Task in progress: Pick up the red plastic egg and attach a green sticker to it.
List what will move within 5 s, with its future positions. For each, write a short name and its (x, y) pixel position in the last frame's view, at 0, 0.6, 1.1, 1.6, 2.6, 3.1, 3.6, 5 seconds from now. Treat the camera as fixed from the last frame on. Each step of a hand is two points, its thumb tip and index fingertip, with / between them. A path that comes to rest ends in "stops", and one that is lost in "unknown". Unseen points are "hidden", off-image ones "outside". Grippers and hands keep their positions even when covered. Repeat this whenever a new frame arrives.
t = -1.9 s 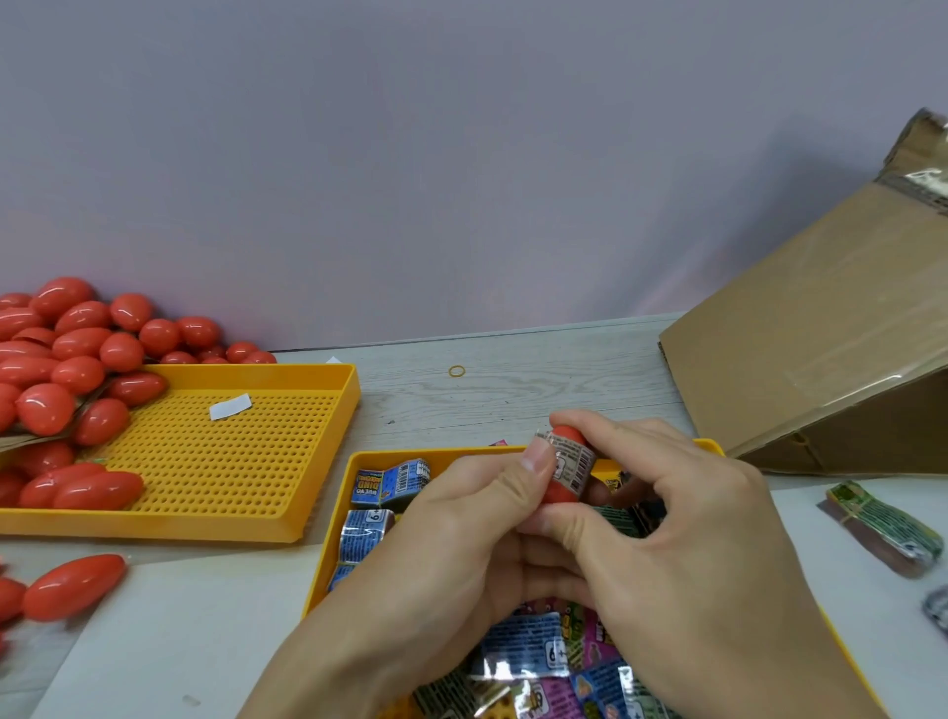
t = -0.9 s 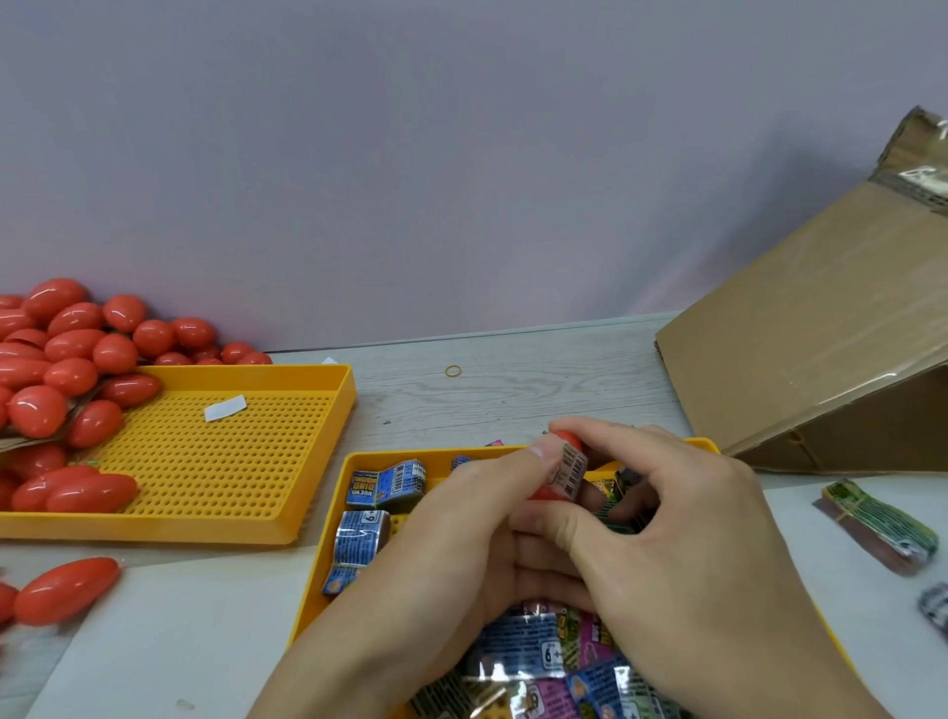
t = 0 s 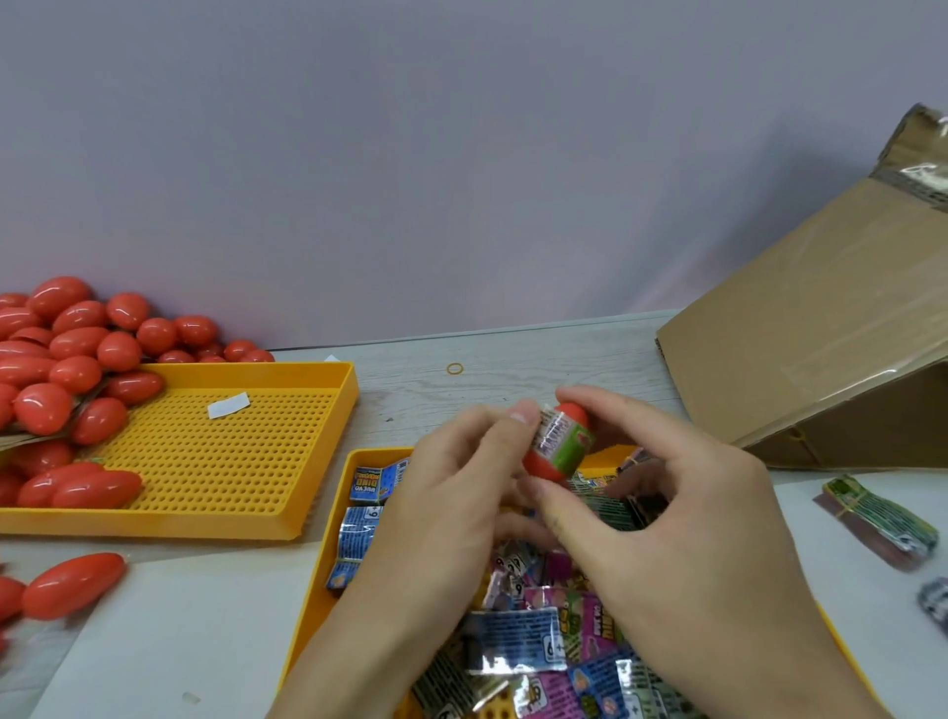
red plastic egg with green label: (557, 442) (556, 447) (546, 419) (568, 422) hidden hidden hidden hidden
red plastic egg: (98, 489) (98, 489) (98, 489) (98, 489) (98, 489) hidden hidden (424, 384)
left hand: (559, 407)/(577, 440) (529, 426)/(594, 450) (555, 439)/(545, 431) (526, 384)/(545, 432) (474, 407)/(509, 421) (259, 415)/(262, 408) (210, 408)/(214, 383) (451, 390)/(415, 348)
right hand: (508, 497)/(533, 395) (512, 504)/(536, 405) (544, 455)/(571, 387) (546, 431)/(552, 404) (561, 444)/(521, 459) (465, 544)/(438, 575) (463, 536)/(448, 564) (389, 656)/(397, 637)

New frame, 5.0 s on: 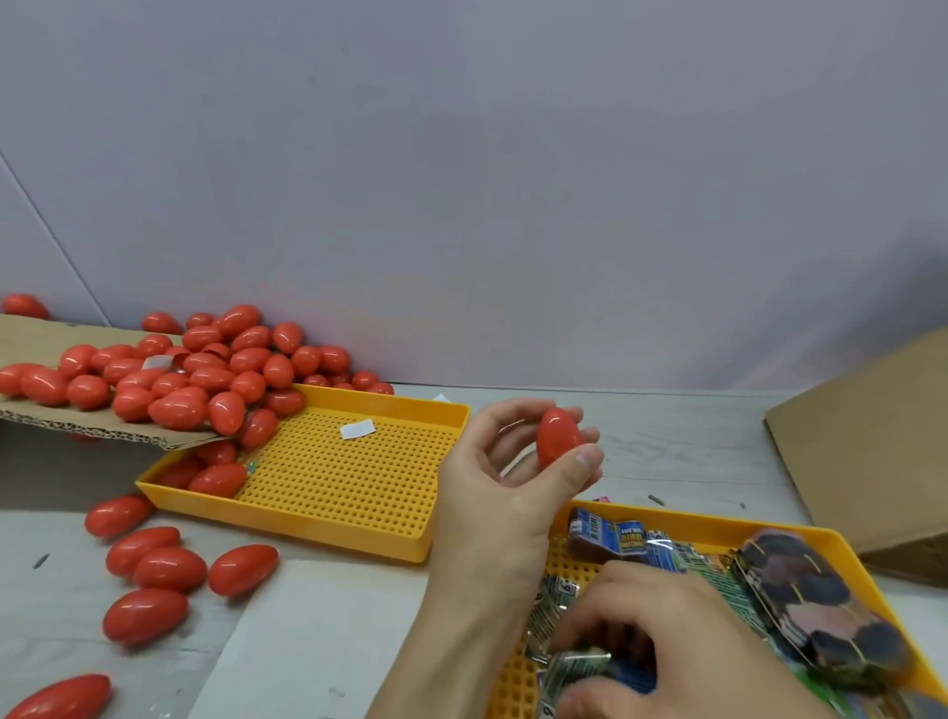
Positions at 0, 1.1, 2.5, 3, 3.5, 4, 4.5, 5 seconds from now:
red plastic egg: (558, 440) (554, 466) (574, 501) (584, 453) (598, 451) (571, 442) (581, 445) (585, 444)
green sticker sleeve: (575, 672) (620, 580) (644, 509) (661, 510) (661, 511) (651, 510) stops
left hand: (602, 454)/(560, 409) (569, 459)/(588, 435) (654, 482)/(643, 504) (596, 437)/(599, 406) (663, 469)/(605, 404) (572, 432)/(600, 393) (578, 422)/(611, 404) (646, 454)/(598, 400)
right hand: (526, 690)/(544, 673) (587, 577)/(562, 554) (660, 548)/(621, 527) (672, 485)/(652, 486) (690, 498)/(651, 486) (664, 490)/(654, 493) (664, 491)/(652, 506) (663, 488)/(651, 494)

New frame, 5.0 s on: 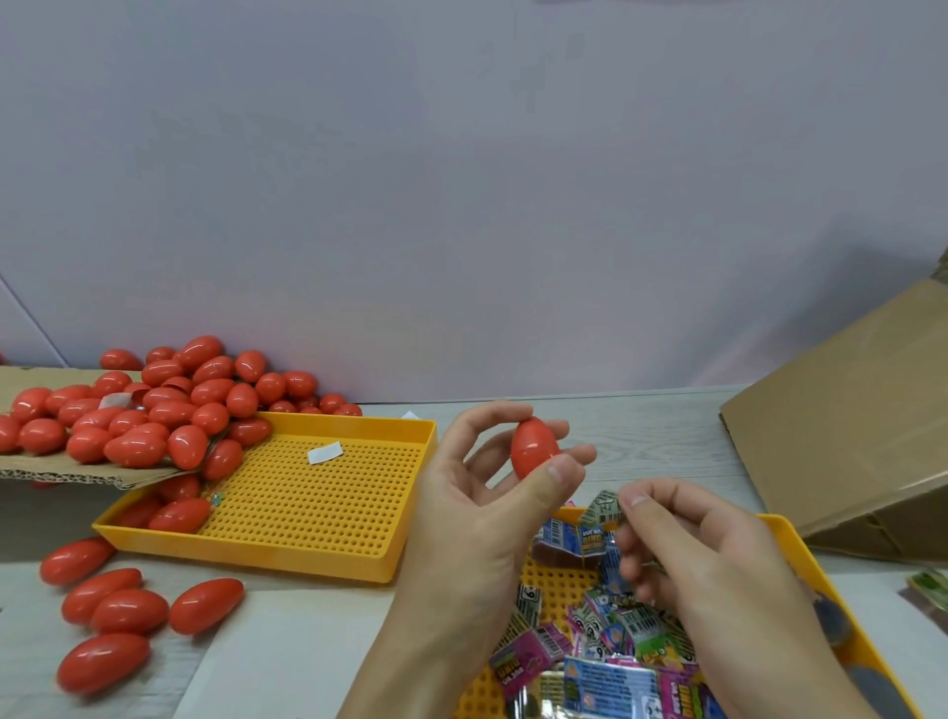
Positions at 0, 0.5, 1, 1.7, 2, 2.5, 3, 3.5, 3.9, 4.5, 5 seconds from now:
red plastic egg: (535, 451) (495, 460) (505, 504) (534, 514) (544, 521) (521, 506) (549, 528) (536, 524) (523, 512) (541, 474) (556, 483)
green sticker sleeve: (603, 511) (602, 511) (604, 494) (611, 495) (619, 504) (590, 503) (614, 511) (599, 506) (597, 498) (638, 474) (596, 498)
left hand: (586, 456)/(541, 407) (483, 432)/(530, 423) (547, 490)/(554, 464) (624, 497)/(607, 511) (639, 509)/(616, 530) (587, 476)/(595, 471) (600, 494)/(601, 533) (595, 479)/(598, 520) (591, 469)/(593, 502) (572, 469)/(542, 442) (558, 465)/(586, 452)
right hand: (612, 488)/(599, 494) (612, 491)/(602, 508) (627, 486)/(613, 494) (637, 494)/(602, 503) (627, 479)/(612, 505) (597, 479)/(593, 521) (634, 480)/(610, 526) (639, 498)/(591, 514) (625, 489)/(593, 495) (657, 462)/(634, 493) (600, 491)/(597, 492)

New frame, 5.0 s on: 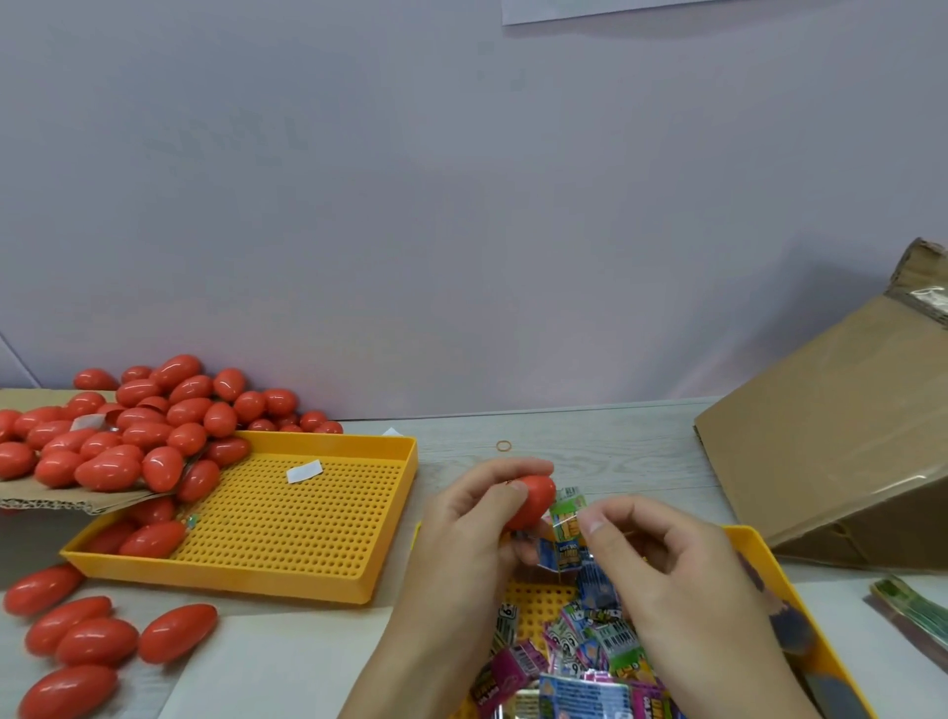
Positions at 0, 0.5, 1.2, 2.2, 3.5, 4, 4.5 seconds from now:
red plastic egg: (530, 500) (554, 498) (548, 486) (562, 489) (577, 516) stops
green sticker sleeve: (569, 514) (600, 472) (619, 471) (581, 479) (600, 507) (597, 508) (597, 518)
left hand: (533, 481)/(559, 468) (562, 495)/(557, 474) (550, 479)/(545, 459) (591, 513)/(567, 469) (630, 549)/(587, 501) (618, 546)/(581, 501) (619, 550)/(584, 505)
right hand: (573, 507)/(569, 508) (620, 492)/(604, 466) (631, 475)/(610, 480) (603, 512)/(594, 470) (621, 497)/(599, 467) (616, 497)/(592, 480) (596, 494)/(589, 498)

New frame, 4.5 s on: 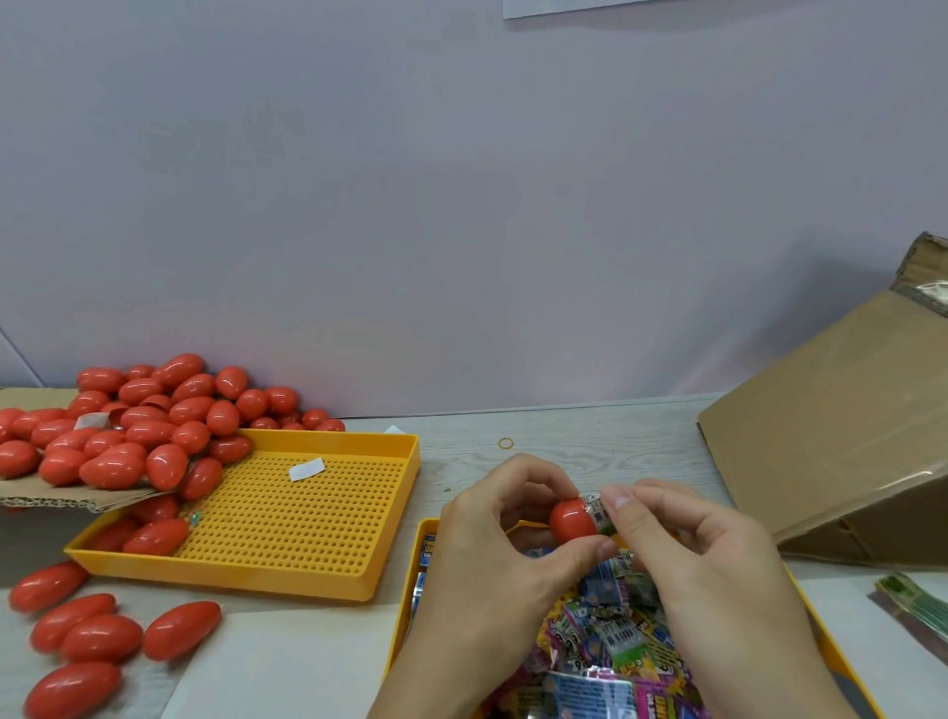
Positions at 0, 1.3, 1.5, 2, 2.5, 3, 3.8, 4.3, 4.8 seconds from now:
red plastic egg: (578, 519) (582, 499) (583, 499) (572, 514) (578, 506) (578, 511) (580, 504) (577, 506) (585, 507)
green sticker sleeve: (600, 514) (601, 480) (602, 482) (570, 493) (576, 501) (581, 510) (582, 504) (579, 503) (588, 508)
left hand: (622, 547)/(587, 502) (624, 515)/(609, 471) (625, 518)/(607, 484) (612, 485)/(622, 501) (602, 487)/(612, 537) (594, 476)/(618, 551) (573, 466)/(623, 505) (557, 463)/(617, 501) (584, 478)/(620, 515)
right hand: (598, 490)/(592, 495) (558, 543)/(594, 475) (550, 539)/(595, 481) (554, 549)/(570, 484) (558, 546)/(565, 470) (553, 548)/(552, 471) (550, 536)/(561, 469) (554, 541)/(559, 459) (559, 538)/(561, 459)

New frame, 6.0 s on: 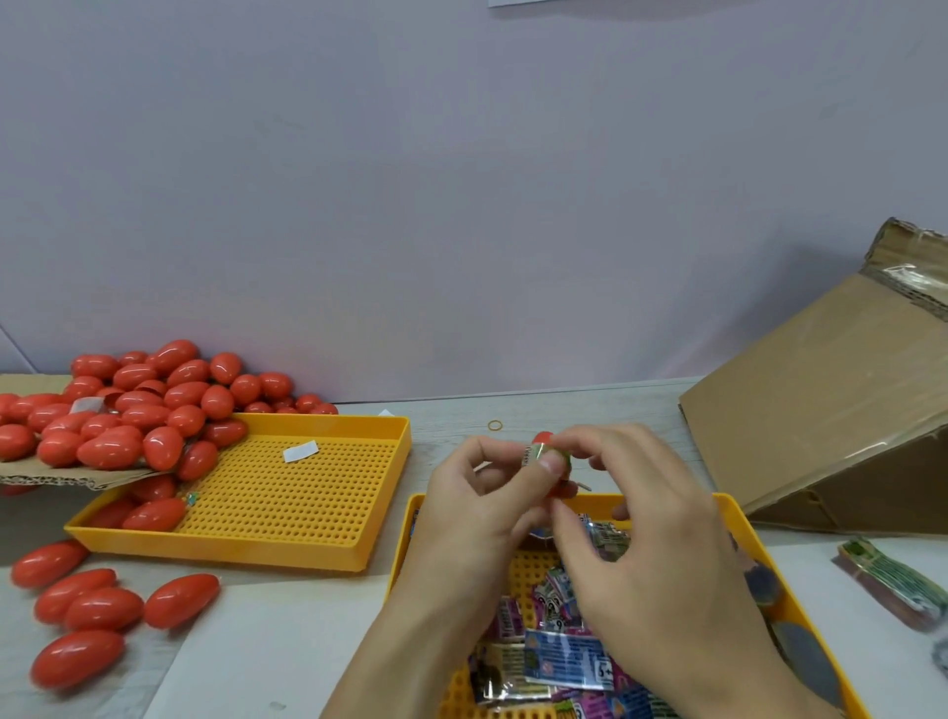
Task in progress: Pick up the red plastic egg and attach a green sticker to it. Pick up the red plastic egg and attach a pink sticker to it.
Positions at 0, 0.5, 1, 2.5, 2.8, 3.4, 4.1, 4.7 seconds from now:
red plastic egg: (545, 455) (565, 459) (625, 450) hidden hidden hidden hidden hidden
green sticker sleeve: (545, 460) (565, 454) (625, 454) hidden hidden hidden hidden hidden
red plastic egg: hidden hidden hidden hidden (214, 401) (505, 459) (532, 448) (540, 441)
left hand: (563, 460)/(538, 455) (563, 454)/(563, 440) (522, 435)/(553, 462) unknown
right hand: (543, 507)/(538, 445) (548, 485)/(557, 416) (626, 437)/(623, 448) (496, 539)/(492, 562) (496, 542)/(492, 566) (537, 507)/(521, 531) (549, 454)/(529, 446) (531, 463)/(543, 433)

